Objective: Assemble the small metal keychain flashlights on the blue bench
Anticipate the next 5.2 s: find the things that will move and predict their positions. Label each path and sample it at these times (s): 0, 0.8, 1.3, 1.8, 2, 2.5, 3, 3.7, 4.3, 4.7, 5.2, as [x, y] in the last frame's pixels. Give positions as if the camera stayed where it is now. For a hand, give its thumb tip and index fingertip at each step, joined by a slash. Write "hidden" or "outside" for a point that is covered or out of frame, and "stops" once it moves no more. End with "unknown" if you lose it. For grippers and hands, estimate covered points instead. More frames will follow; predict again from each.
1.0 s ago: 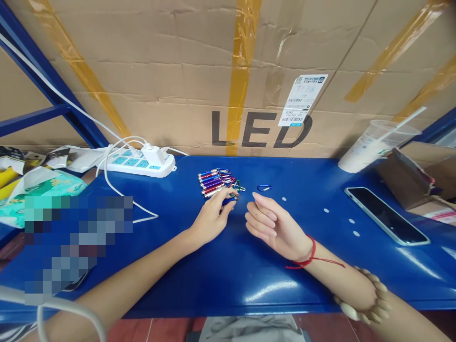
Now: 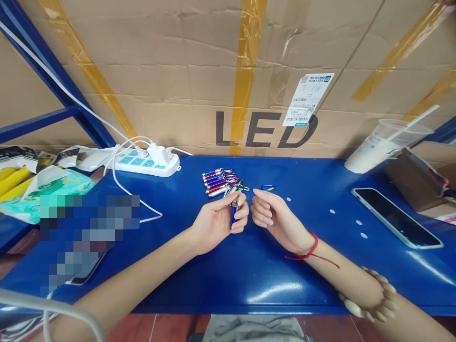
blue metal keychain flashlight: [234, 213] [236, 218] [235, 221] [239, 227] [235, 229] [220, 226] [230, 233] [230, 221] [231, 218] [223, 217] [212, 252]
left hand: [238, 194]/[238, 207] [242, 200]/[240, 216] [243, 203]/[241, 216] [249, 214]/[243, 226] [245, 219]/[241, 231] [231, 218]/[220, 230] [241, 224]/[232, 234] [240, 206]/[239, 212] [243, 200]/[241, 207] [231, 208]/[229, 216] [214, 245]/[212, 259]
right hand: [254, 189]/[269, 210] [249, 197]/[263, 213] [264, 197]/[260, 213] [270, 188]/[261, 206] [263, 193]/[258, 212] [261, 193]/[255, 213] [253, 211]/[250, 211] [240, 214]/[236, 213] [242, 209]/[239, 208] [257, 194]/[252, 194] [254, 194]/[251, 194]

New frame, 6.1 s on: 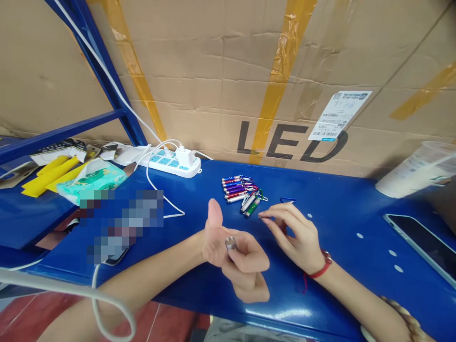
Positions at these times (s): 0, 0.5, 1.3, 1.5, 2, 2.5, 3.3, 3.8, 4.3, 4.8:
blue metal keychain flashlight: [231, 244] [241, 243] [254, 209] [258, 207] [252, 215] [252, 209] [249, 214] stops
small silver flashlight end cap: [260, 216] [257, 215] [268, 210] [265, 208] [262, 212] [269, 201] [261, 213] stops
left hand: [218, 195]/[226, 258] [249, 227]/[244, 249] [259, 198]/[259, 213] [263, 201]/[262, 214] [273, 222]/[265, 221] [269, 218]/[266, 210] [274, 227]/[268, 211] [272, 227]/[267, 209] [272, 227]/[268, 210] [269, 222]/[266, 213]
right hand: [266, 220]/[260, 217] [264, 218]/[257, 215] [274, 212]/[273, 208] [273, 209]/[272, 204] [266, 211]/[267, 206] [274, 202]/[275, 197] [267, 212]/[267, 206] [266, 214]/[266, 209] [267, 215]/[265, 209] [265, 212]/[263, 204]

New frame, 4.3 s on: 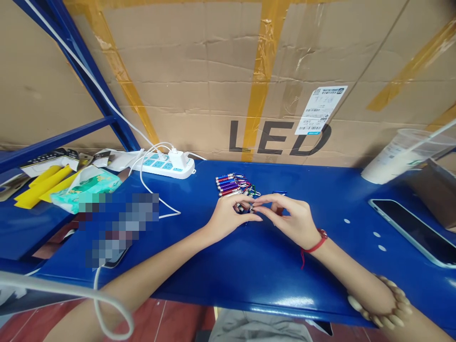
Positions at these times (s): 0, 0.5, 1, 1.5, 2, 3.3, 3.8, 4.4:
blue metal keychain flashlight: [242, 208] [242, 208] [245, 210] [247, 212] [251, 210] [250, 211] [250, 216] [253, 215]
left hand: [263, 218]/[259, 203] [261, 214]/[258, 206] [258, 209]/[256, 215] [260, 210]/[258, 215] [255, 214]/[261, 208] [252, 214]/[257, 208] [249, 219]/[253, 215] [251, 218]/[258, 212]
right hand: [258, 208]/[256, 202] [256, 205]/[254, 198] [254, 207]/[254, 203] [255, 209]/[256, 205] [256, 210]/[257, 205] [257, 208]/[256, 209] [251, 216]/[259, 222] [256, 215]/[264, 223]

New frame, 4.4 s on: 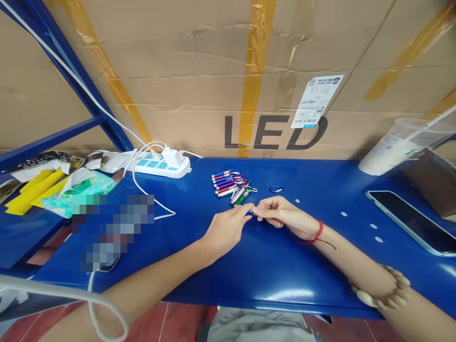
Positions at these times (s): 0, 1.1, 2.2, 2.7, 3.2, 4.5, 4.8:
blue metal keychain flashlight: [249, 213] [242, 201] [246, 206] [248, 211] [246, 213] [249, 218] [250, 218]
small silver flashlight end cap: hidden [251, 196] [252, 206] [252, 211] [250, 212] hidden hidden
left hand: [248, 216]/[255, 209] [243, 204]/[248, 194] [246, 209]/[251, 201] [245, 215]/[251, 211] [244, 216]/[249, 215] [247, 220]/[255, 218] [247, 220]/[254, 217]
right hand: [251, 213]/[260, 220] [259, 201]/[252, 197] [255, 205]/[254, 204] [251, 210]/[254, 209] [249, 213]/[252, 212] [253, 219]/[255, 220] [253, 218]/[256, 220]

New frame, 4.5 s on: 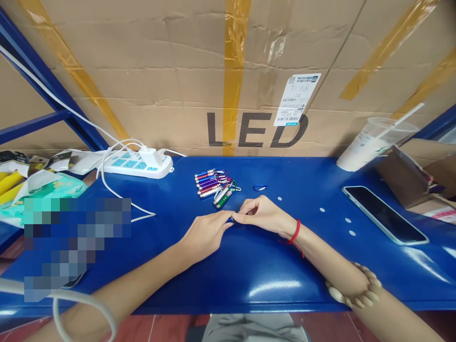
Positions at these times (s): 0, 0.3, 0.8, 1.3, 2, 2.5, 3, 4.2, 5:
blue metal keychain flashlight: [230, 219] [231, 218] [228, 215] [228, 210] [231, 220] [255, 222] [267, 223] [262, 221] [259, 216]
small silver flashlight end cap: hidden hidden hidden [233, 209] [236, 219] [260, 223] hidden [269, 221] [267, 216]
left hand: [228, 221]/[236, 218] [227, 221]/[236, 217] [231, 219]/[236, 214] [228, 214]/[235, 212] [231, 221]/[239, 222] [252, 224]/[256, 225] [264, 222]/[268, 230] [264, 222]/[267, 226] [261, 218]/[265, 216]
right hand: [232, 220]/[235, 220] [232, 219]/[237, 220] [232, 212]/[235, 215] [234, 211]/[234, 207] [235, 221]/[238, 217] [260, 227]/[262, 227] [272, 219]/[281, 234] [271, 219]/[267, 235] [269, 215]/[266, 228]

